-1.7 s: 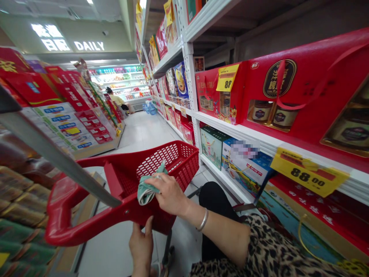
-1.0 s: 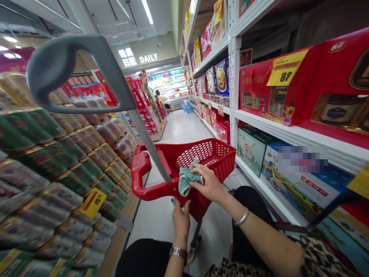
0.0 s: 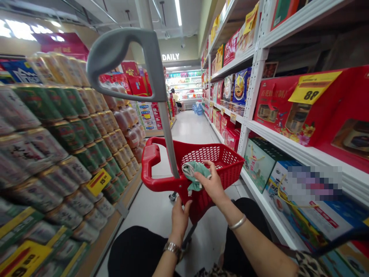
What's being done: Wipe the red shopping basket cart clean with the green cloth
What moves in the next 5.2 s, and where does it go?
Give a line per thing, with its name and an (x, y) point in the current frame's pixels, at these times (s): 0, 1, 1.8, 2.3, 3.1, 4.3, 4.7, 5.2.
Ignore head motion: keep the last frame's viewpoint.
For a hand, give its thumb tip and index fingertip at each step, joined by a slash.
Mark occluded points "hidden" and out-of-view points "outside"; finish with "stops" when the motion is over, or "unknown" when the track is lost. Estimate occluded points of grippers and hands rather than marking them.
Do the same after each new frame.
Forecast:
green cloth: (195, 172) (196, 174) (208, 170) (230, 161) (190, 176) (184, 124) (189, 158) (189, 107)
left hand: (184, 201)/(182, 196) (182, 197)/(179, 198) (182, 199)/(177, 200) (185, 199)/(181, 198) (183, 200)/(181, 204) (186, 197)/(182, 195) (190, 196)/(188, 192) (192, 195)/(191, 191)
right hand: (192, 174)/(197, 164) (198, 170)/(196, 164) (206, 179)/(200, 169) (225, 170)/(223, 161) (187, 187)/(185, 174) (177, 132)/(182, 110) (189, 170)/(179, 162) (189, 125)/(172, 116)

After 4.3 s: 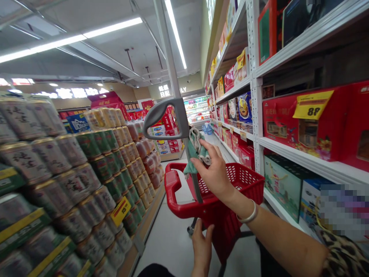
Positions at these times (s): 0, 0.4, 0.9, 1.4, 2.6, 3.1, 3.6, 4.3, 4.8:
red shopping basket cart: (218, 196) (221, 190) (220, 192) (223, 190) hidden hidden hidden (221, 186) (222, 185)
green cloth: (196, 151) (204, 180) (199, 136) (204, 186) (205, 117) (200, 102) (202, 154) (210, 189) (208, 155)
left hand: (206, 224)/(202, 222) (210, 222)/(208, 218) (212, 222)/(211, 217) (212, 222)/(211, 220) unknown
right hand: (190, 158)/(193, 140) (206, 193)/(195, 185) (200, 150)/(186, 146) (207, 198)/(195, 197) (211, 130)/(195, 117) (204, 118)/(190, 106) (208, 163)/(194, 161) (216, 196)/(205, 195) (216, 164)/(200, 161)

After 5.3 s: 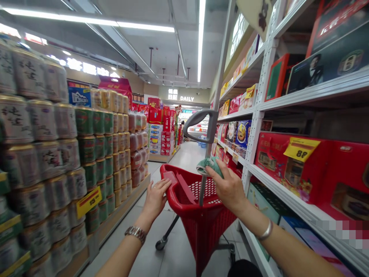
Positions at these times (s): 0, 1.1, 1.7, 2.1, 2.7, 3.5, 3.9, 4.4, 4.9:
red shopping basket cart: (203, 200) (192, 199) (189, 200) (189, 201) (190, 200) (190, 201) (190, 199) (191, 198) (193, 203)
green cloth: (209, 166) (236, 98) (225, 108) (229, 127) (233, 155) (229, 174) (226, 196) (239, 152) (240, 160)
left hand: (159, 195)/(168, 184) (169, 202)/(176, 190) (171, 204)/(178, 191) (173, 205)/(179, 192) (178, 208)/(185, 195) (184, 209)/(189, 196) (188, 210)/(187, 193) (175, 206)/(167, 190) (187, 217)/(180, 202)
right hand: (213, 177)/(201, 169) (239, 111)/(228, 100) (232, 122)/(216, 118) (223, 146)/(210, 139) (230, 169)/(219, 164) (230, 187)/(217, 181) (234, 208)/(218, 202) (239, 169)/(227, 161) (242, 175)/(229, 166)

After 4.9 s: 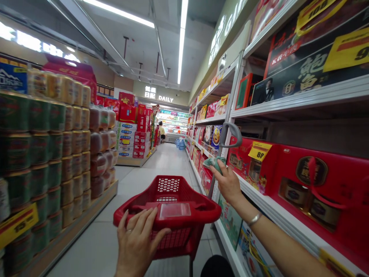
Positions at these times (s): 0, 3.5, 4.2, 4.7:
red shopping basket cart: (168, 209) (163, 215) (165, 214) (153, 219)
green cloth: (214, 163) (208, 154) (202, 183) (187, 195)
left hand: (160, 227)/(153, 211) (165, 257)/(156, 242) (159, 256)/(152, 241) (108, 259)/(115, 246)
right hand: (215, 177)/(205, 168) (204, 164)/(199, 163) (205, 193)/(195, 190) (193, 203)/(184, 194)

